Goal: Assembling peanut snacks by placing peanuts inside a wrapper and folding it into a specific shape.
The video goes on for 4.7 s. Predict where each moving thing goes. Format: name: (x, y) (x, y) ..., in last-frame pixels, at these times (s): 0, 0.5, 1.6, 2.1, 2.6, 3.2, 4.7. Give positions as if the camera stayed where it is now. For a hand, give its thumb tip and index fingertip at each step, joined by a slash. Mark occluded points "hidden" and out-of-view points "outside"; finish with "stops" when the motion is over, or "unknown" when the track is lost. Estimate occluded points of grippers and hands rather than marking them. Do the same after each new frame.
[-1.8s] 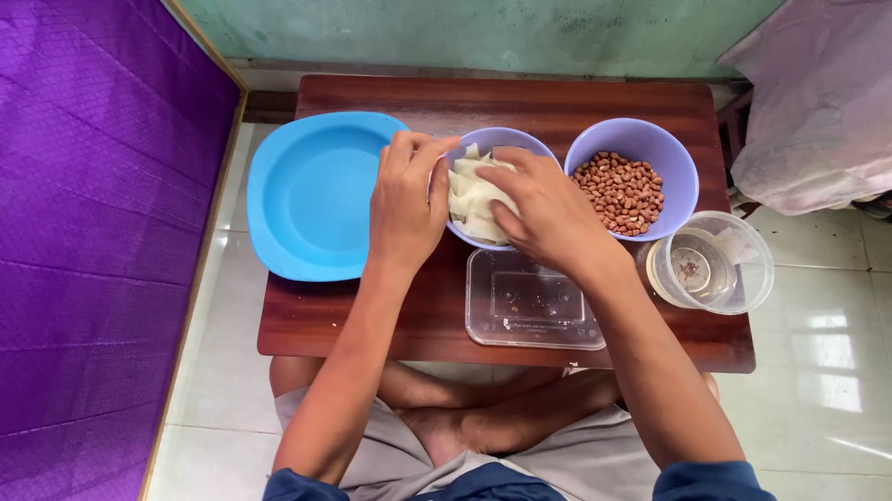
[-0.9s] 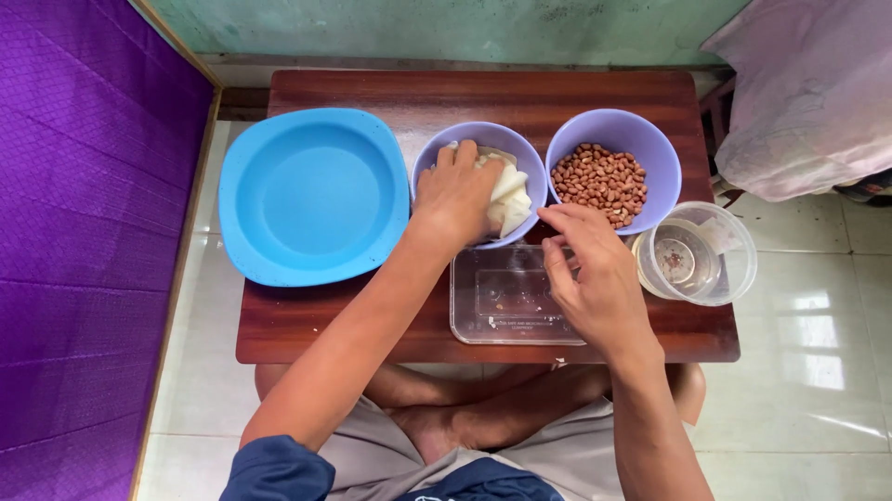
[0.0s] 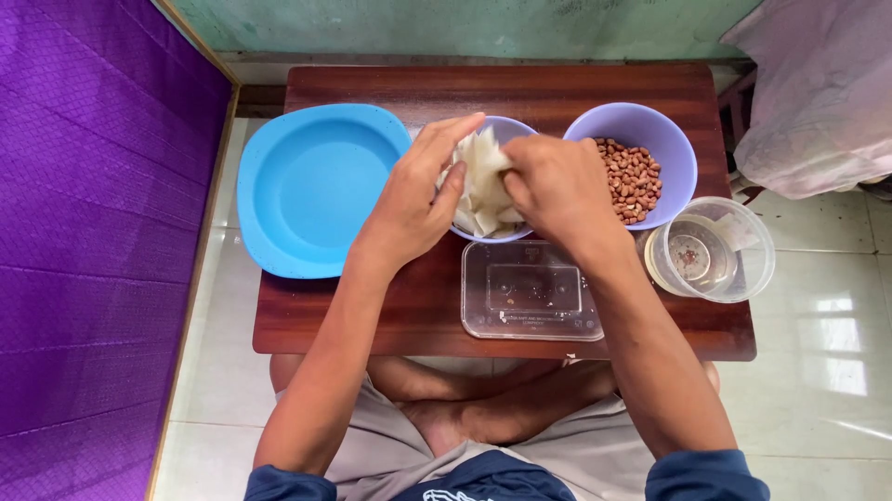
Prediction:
thin white wrapper piece: hidden hidden hidden hidden (494, 177) (516, 200) hidden
pile of white wrapper pieces: (482, 181) (475, 179) (472, 181) (478, 181) (476, 180) (476, 180) (466, 189)
left hand: (455, 167)/(484, 114) (414, 150)/(444, 103) (423, 168)/(452, 140) (433, 171)/(455, 142) (511, 194)/(493, 156) (502, 206)/(507, 197) (424, 185)/(431, 163)
right hand: (511, 177)/(514, 173) (510, 170)/(494, 138) (507, 170)/(493, 161) (516, 183)/(498, 148) (514, 175)/(508, 156) (533, 191)/(543, 166) (486, 203)/(475, 171)

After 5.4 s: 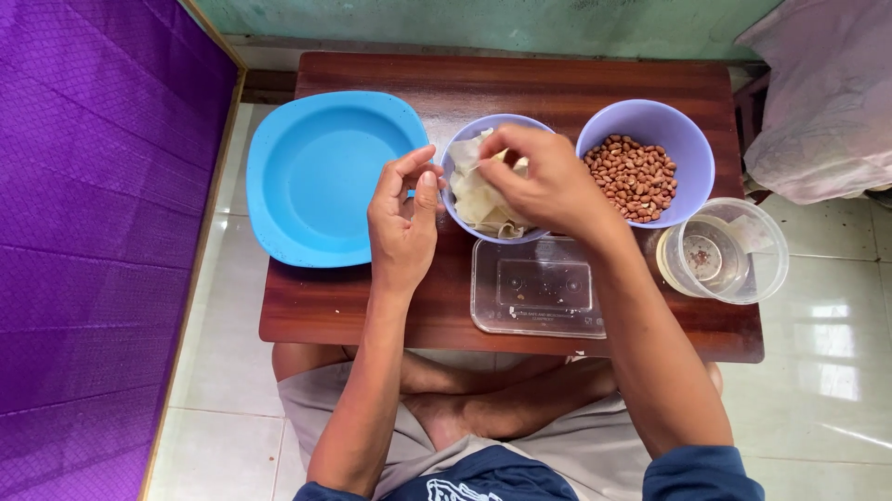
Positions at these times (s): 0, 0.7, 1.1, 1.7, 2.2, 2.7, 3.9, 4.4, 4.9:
thin white wrapper piece: (470, 170) (512, 179) (530, 186) (531, 270) (530, 275) (530, 279) (535, 264) (530, 263) (530, 248)
left hand: (429, 173)/(435, 149) (502, 156)/(502, 147) (519, 176)/(518, 172) (523, 256)/(530, 248) (518, 262)/(528, 252) (516, 266)/(523, 251) (525, 250)/(533, 241) (525, 250)/(529, 244) (519, 248)/(522, 240)
right hand: (487, 170)/(481, 166) (522, 169)/(517, 152) (545, 188)/(554, 154) (536, 252)/(534, 244) (535, 256)/(530, 249) (542, 259)/(538, 255) (542, 246)/(535, 239) (538, 248)/(532, 245) (545, 242)/(538, 241)

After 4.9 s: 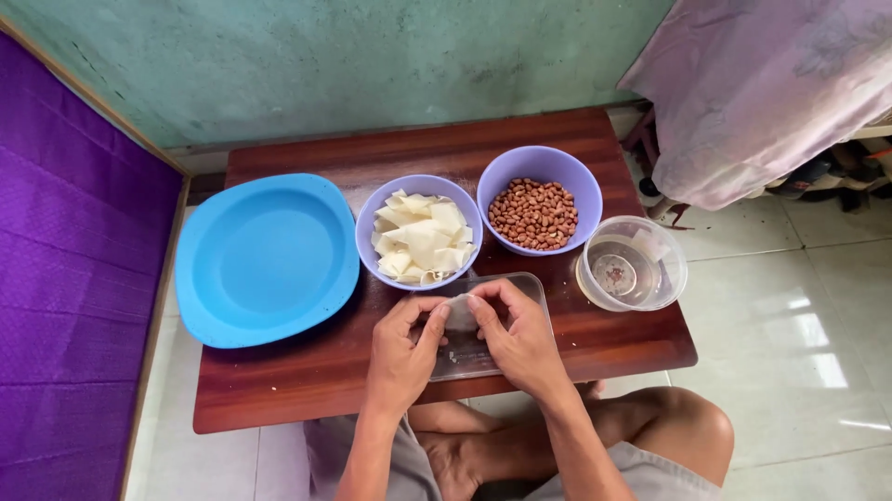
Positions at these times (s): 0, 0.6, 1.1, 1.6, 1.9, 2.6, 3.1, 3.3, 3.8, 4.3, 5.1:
thin white wrapper piece: (460, 313) (459, 320) (462, 314) (474, 265) (481, 252) (432, 344) (430, 318) (445, 314) (455, 299) (451, 307) (465, 307)
clear rectangular plastic lid: (481, 327) (481, 327) (481, 327) (481, 327) (481, 327) (471, 330) (451, 327) stops
left hand: (448, 316)/(452, 308) (454, 311)/(455, 299) (458, 314)/(462, 306) (435, 278)/(444, 286) (427, 268)/(432, 264) (353, 302)/(329, 271) (346, 308)/(335, 283) (422, 321)/(401, 271) (447, 294)/(450, 296) (436, 288)/(450, 303) (447, 303)/(458, 301)
right hand: (473, 305)/(468, 305) (474, 302)/(470, 303) (477, 297)/(470, 297) (489, 267)/(489, 268) (495, 250)/(497, 252) (446, 338)/(444, 327) (443, 316)/(441, 320) (458, 317)/(450, 316) (481, 299)/(482, 275) (471, 291)/(458, 291) (479, 301)/(469, 294)

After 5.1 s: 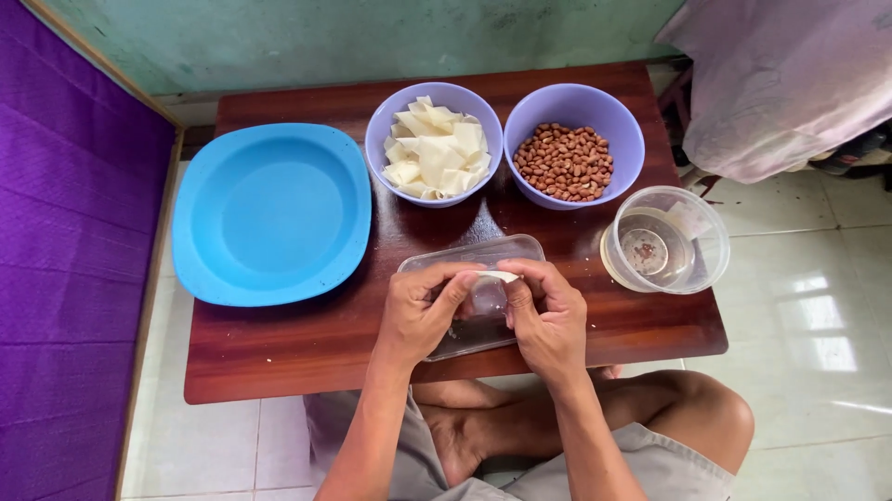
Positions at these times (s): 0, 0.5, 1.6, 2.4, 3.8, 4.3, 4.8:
thin white wrapper piece: (491, 281) (484, 278) (483, 276) (461, 263) (460, 280) (481, 263) (480, 267)
left hand: (473, 275)/(484, 274) (469, 270)/(461, 231) (472, 279)/(462, 239) (451, 262)/(448, 238) (467, 288)/(454, 298) (473, 263)/(479, 252) (480, 253)/(486, 246)
right hand: (506, 274)/(495, 267) (505, 275)/(514, 239) (498, 280)/(509, 256) (499, 281)/(510, 265) (473, 299)/(485, 271) (509, 254)/(497, 221) (493, 255)/(497, 240)

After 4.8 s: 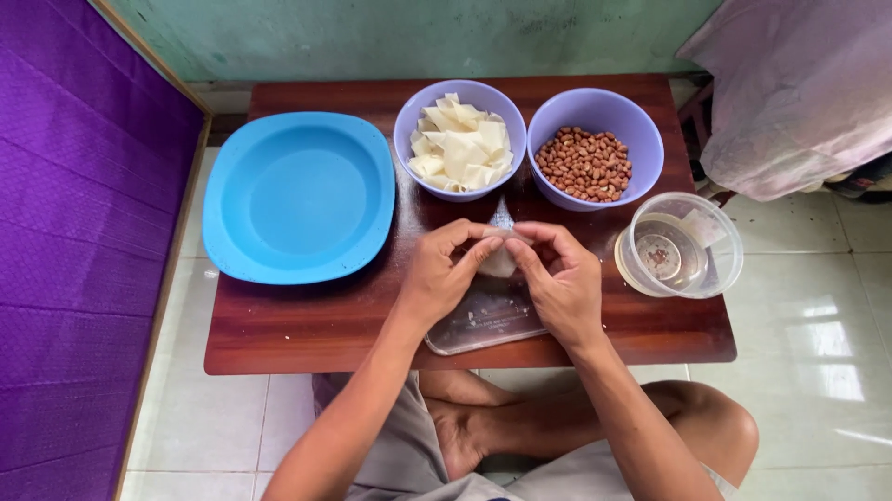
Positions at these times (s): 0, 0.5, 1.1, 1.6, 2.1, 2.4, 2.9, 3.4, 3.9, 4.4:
thin white wrapper piece: (499, 255) (493, 251) (496, 251) (487, 245) (485, 244) (487, 231) (484, 245) (491, 230) (485, 232) (481, 234)
left hand: (501, 240)/(507, 234) (491, 234)/(496, 232) (492, 237)/(498, 234) (482, 232)/(488, 228) (485, 226)/(492, 223) (474, 216)/(486, 210) (483, 233)/(488, 230) (481, 227)/(481, 222) (476, 228)/(479, 219) (481, 237)/(476, 225)
right hand: (512, 245)/(516, 231) (504, 238)/(499, 232) (512, 230)/(500, 225) (492, 229)/(487, 219) (494, 226)/(485, 220) (504, 214)/(488, 204) (482, 224)/(481, 225) (512, 210)/(505, 212) (505, 217)/(494, 210) (499, 228)/(496, 220)

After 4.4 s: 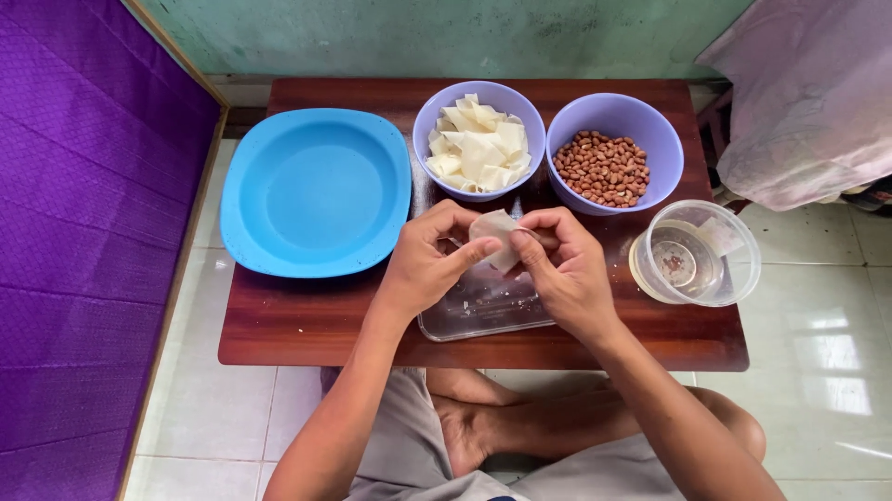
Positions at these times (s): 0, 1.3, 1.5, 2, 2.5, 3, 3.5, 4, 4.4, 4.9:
thin white wrapper piece: (496, 239) (498, 260) (491, 268) (482, 267) (499, 266) (490, 265) (491, 282) (488, 285) (485, 284) (495, 269)
left hand: (496, 243)/(491, 230) (483, 264)/(477, 226) (481, 265)/(475, 229) (486, 266)/(485, 270) (480, 272)/(481, 265) (485, 264)/(486, 254) (492, 270)/(491, 258) (490, 269)/(486, 256) (493, 263)/(488, 241) (499, 276)/(496, 276)
right hand: (514, 233)/(512, 225) (504, 262)/(516, 224) (511, 258)/(529, 216) (498, 267)/(518, 221) (519, 256)/(537, 224) (497, 266)/(510, 226) (517, 260)/(528, 233) (499, 267)/(500, 261) (494, 265)/(495, 259) (517, 249)/(514, 241)

